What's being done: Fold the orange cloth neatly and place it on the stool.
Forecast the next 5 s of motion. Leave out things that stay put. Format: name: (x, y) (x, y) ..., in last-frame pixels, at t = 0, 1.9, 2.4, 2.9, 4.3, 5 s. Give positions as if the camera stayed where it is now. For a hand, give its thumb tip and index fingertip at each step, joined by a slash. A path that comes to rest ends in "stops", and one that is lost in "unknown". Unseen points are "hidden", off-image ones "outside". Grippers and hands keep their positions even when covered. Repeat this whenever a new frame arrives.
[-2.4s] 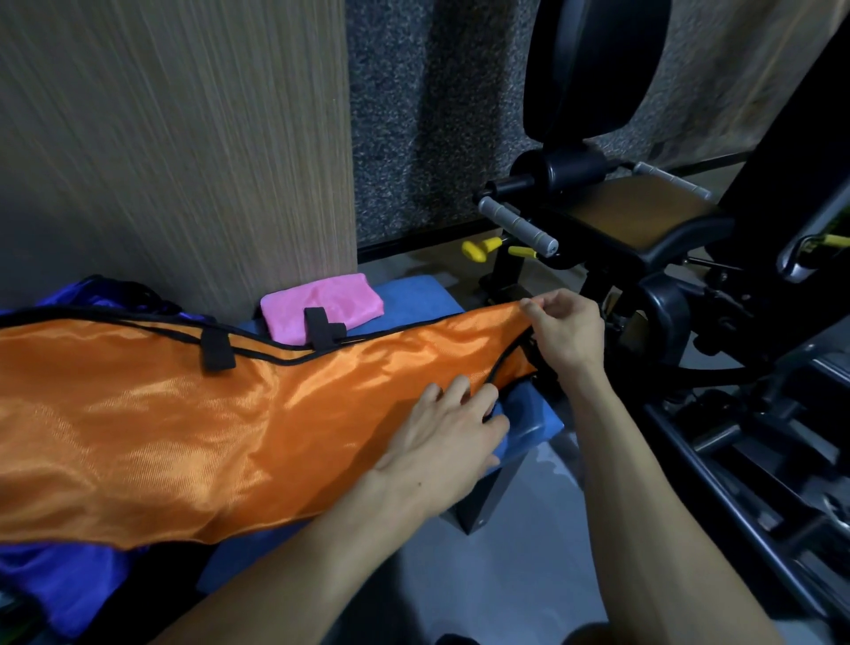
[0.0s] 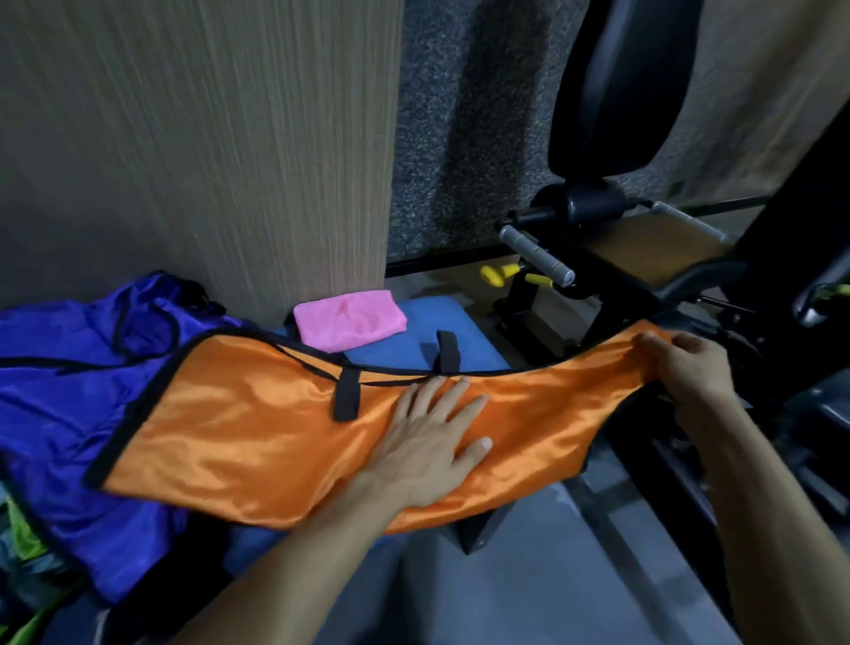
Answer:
orange satin cloth with black trim: (359, 432) hidden (461, 446) (385, 437) stops

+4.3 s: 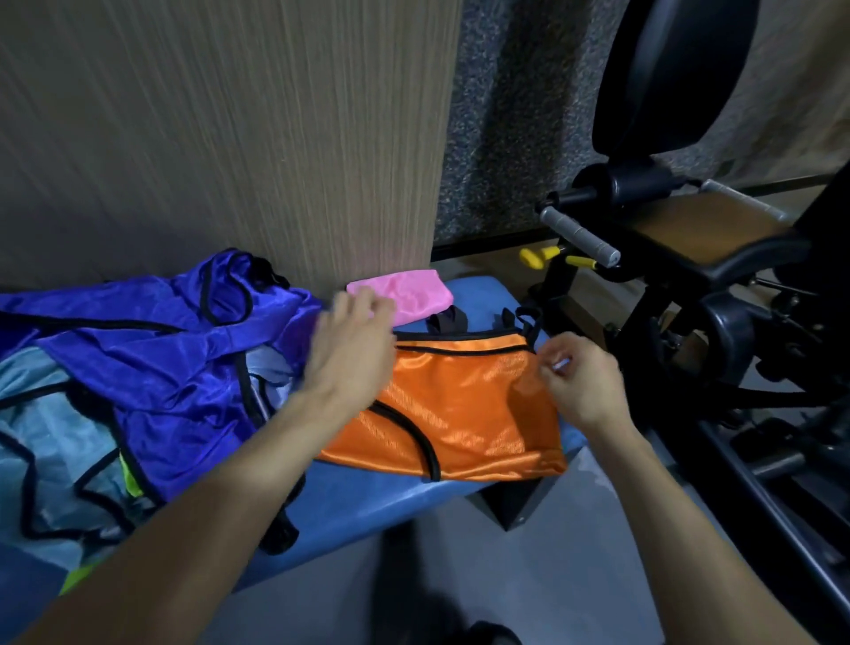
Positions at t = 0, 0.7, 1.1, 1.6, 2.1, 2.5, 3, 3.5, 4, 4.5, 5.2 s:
orange satin cloth with black trim: (445, 406) (440, 409) (444, 405) (446, 413) (441, 412) (443, 411) (485, 430) (456, 422) (405, 404) (409, 402) (404, 409)
left hand: (392, 338)/(389, 308) (503, 438)/(496, 374) (478, 406)/(459, 352) (472, 405)/(458, 356) (455, 396)/(451, 350) (459, 407)/(448, 361) (518, 419)/(503, 366) (417, 347)/(435, 340) (368, 363)/(378, 371) (378, 349)/(388, 337) (375, 377)/(367, 353)
right hand: (540, 369)/(536, 360) (515, 323)/(517, 341) (528, 374)/(552, 382) (555, 485)/(580, 493) (526, 495)/(561, 504) (535, 437)/(546, 440) (562, 433)/(563, 435) (494, 385)/(499, 369) (345, 431)/(357, 383) (425, 472)/(422, 463) (463, 505)/(430, 453)

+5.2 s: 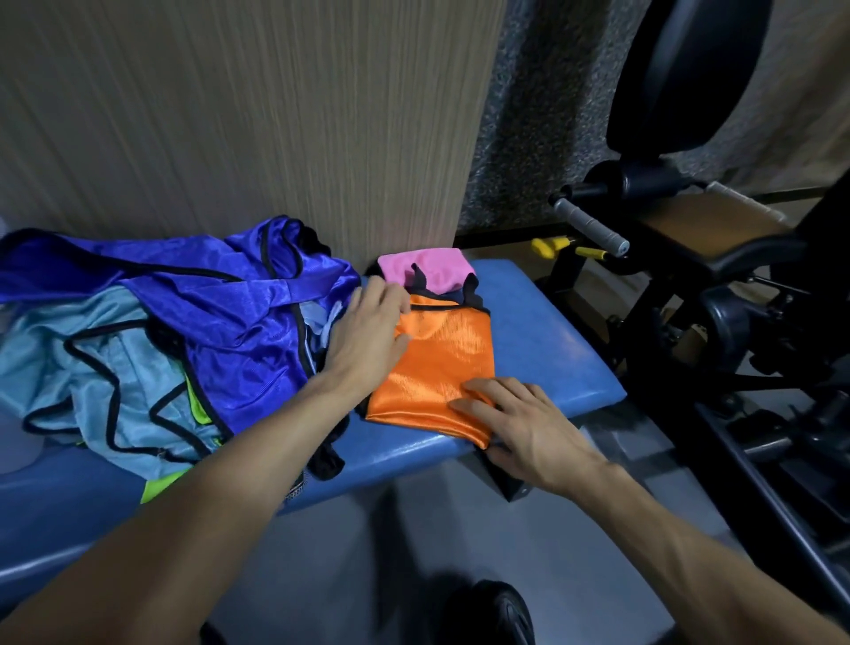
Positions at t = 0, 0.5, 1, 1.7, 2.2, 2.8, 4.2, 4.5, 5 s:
orange satin cloth with black trim: (436, 363) (442, 345) (502, 319) (446, 349) (440, 348) (447, 351) stops
left hand: (409, 335)/(404, 312) (439, 420)/(437, 366) (461, 252)/(444, 264) (410, 314)/(410, 322) (413, 363)/(397, 348) (400, 380)/(406, 372) (379, 397)/(381, 396) (378, 393)/(385, 391) (462, 411)/(485, 383)
right hand: (487, 447)/(457, 404) (484, 378)/(476, 385) (586, 231)/(577, 269) (488, 389)/(490, 344) (491, 381)/(496, 368) (498, 398)/(512, 393) (507, 402)/(512, 397) (491, 396)/(510, 401) (479, 415)/(478, 428)

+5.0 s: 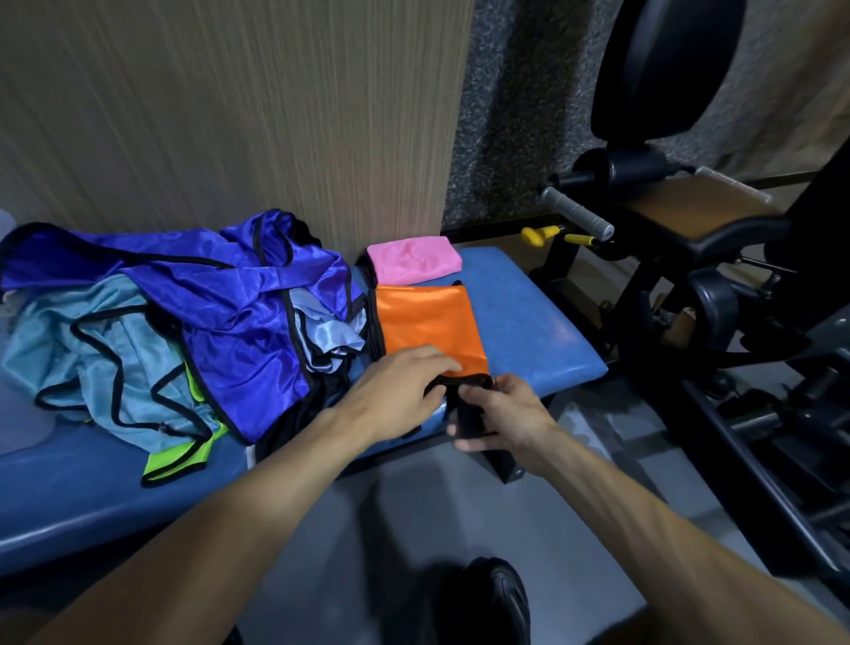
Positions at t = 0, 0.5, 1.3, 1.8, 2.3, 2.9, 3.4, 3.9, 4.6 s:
left hand: (445, 384)/(466, 358) (445, 387)/(457, 376) (415, 362)/(425, 352) (414, 414)/(389, 379) (400, 419)/(396, 410) (402, 421)/(390, 407) (387, 435)/(383, 433) (391, 444)/(412, 412) (395, 386)/(413, 363)
right hand: (461, 387)/(461, 400) (474, 377)/(474, 377) (467, 366)/(452, 356) (456, 379)/(439, 372) (425, 414)/(405, 356) (428, 411)/(406, 359) (425, 409)/(402, 355) (427, 407)/(401, 353) (424, 410)/(404, 367)

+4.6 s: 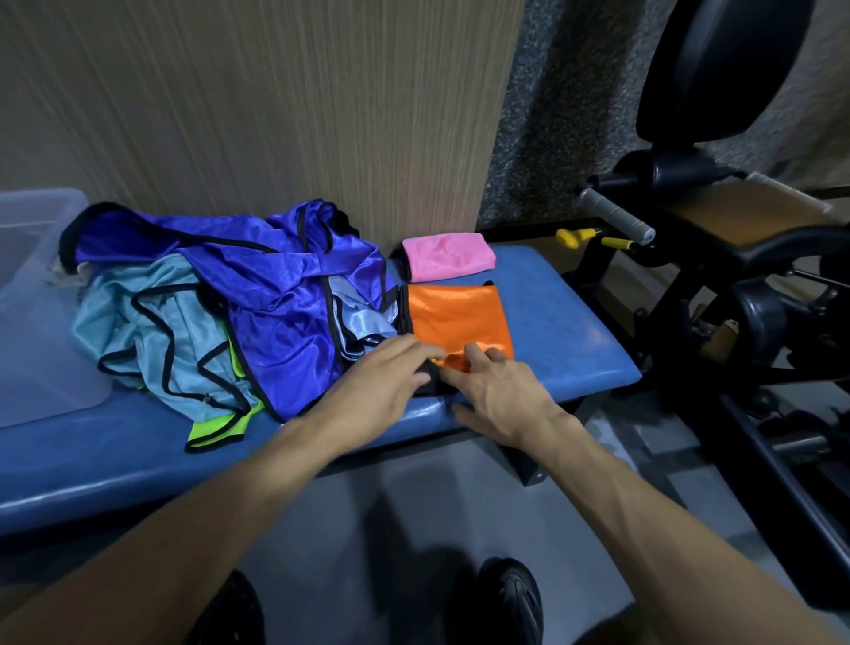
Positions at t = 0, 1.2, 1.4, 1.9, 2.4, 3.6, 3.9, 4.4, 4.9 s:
orange satin cloth with black trim: (457, 330) (455, 327) (458, 324) (483, 359) (485, 351) (478, 350) (476, 350) stops
left hand: (425, 374)/(444, 354) (429, 396)/(428, 348) (424, 366)/(426, 356) (444, 346)/(415, 377) (450, 318)/(423, 357) (446, 315)/(446, 319) (447, 312)/(444, 317) (447, 306)/(446, 316) (443, 314)/(439, 319)
right hand: (452, 401)/(434, 358) (503, 384)/(481, 354) (509, 370)/(493, 348) (521, 367)/(517, 354) (533, 328)/(533, 321) (514, 319)/(512, 319) (508, 318)/(510, 323) (506, 320)/(511, 324) (503, 312)/(511, 323)

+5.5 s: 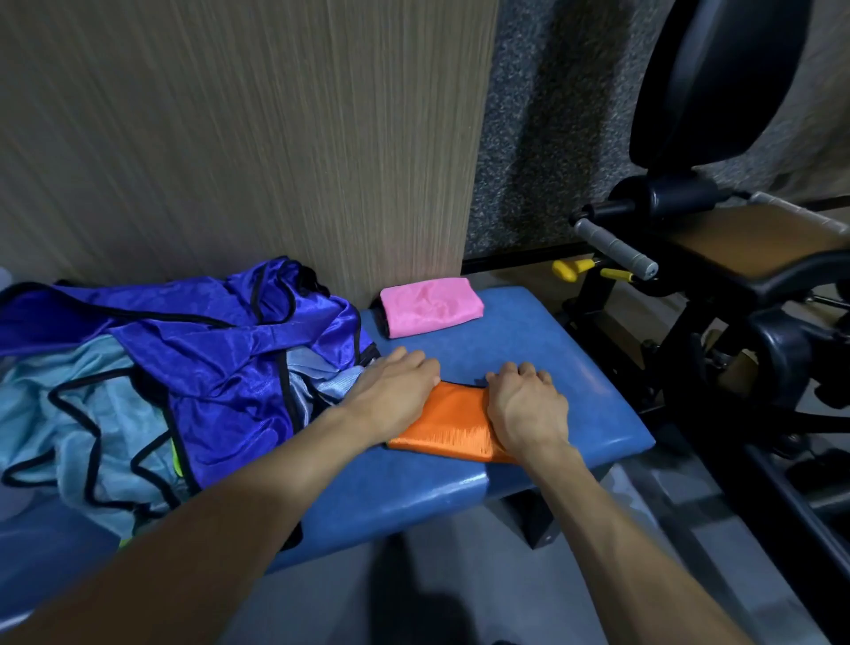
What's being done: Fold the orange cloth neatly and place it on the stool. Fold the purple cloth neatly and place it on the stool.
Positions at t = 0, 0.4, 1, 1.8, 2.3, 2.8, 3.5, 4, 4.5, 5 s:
orange satin cloth with black trim: (454, 422) (451, 423) (445, 333) (431, 290) (428, 289) (423, 294) (365, 307) stops
purple satin cloth with black trim: (219, 359) (219, 359) (219, 359) (219, 359) (219, 359) (219, 359) (219, 359) (183, 390) (142, 400) (104, 433)
left hand: (430, 377)/(420, 389) (417, 377)/(412, 396) (415, 298)/(403, 321) (425, 287)/(425, 276) (428, 293)/(425, 280) (414, 295)/(413, 278) (220, 349)/(216, 309) (166, 321)/(166, 312) (141, 273)/(155, 297) (156, 304)/(158, 345)
right hand: (494, 370)/(509, 380) (486, 370)/(500, 387) (480, 286)/(489, 308) (451, 263)/(458, 270) (449, 287)/(447, 276) (444, 289)/(439, 277) (307, 370)/(307, 323) (277, 401)/(288, 367) (194, 371)/(213, 262) (203, 343)/(167, 277)

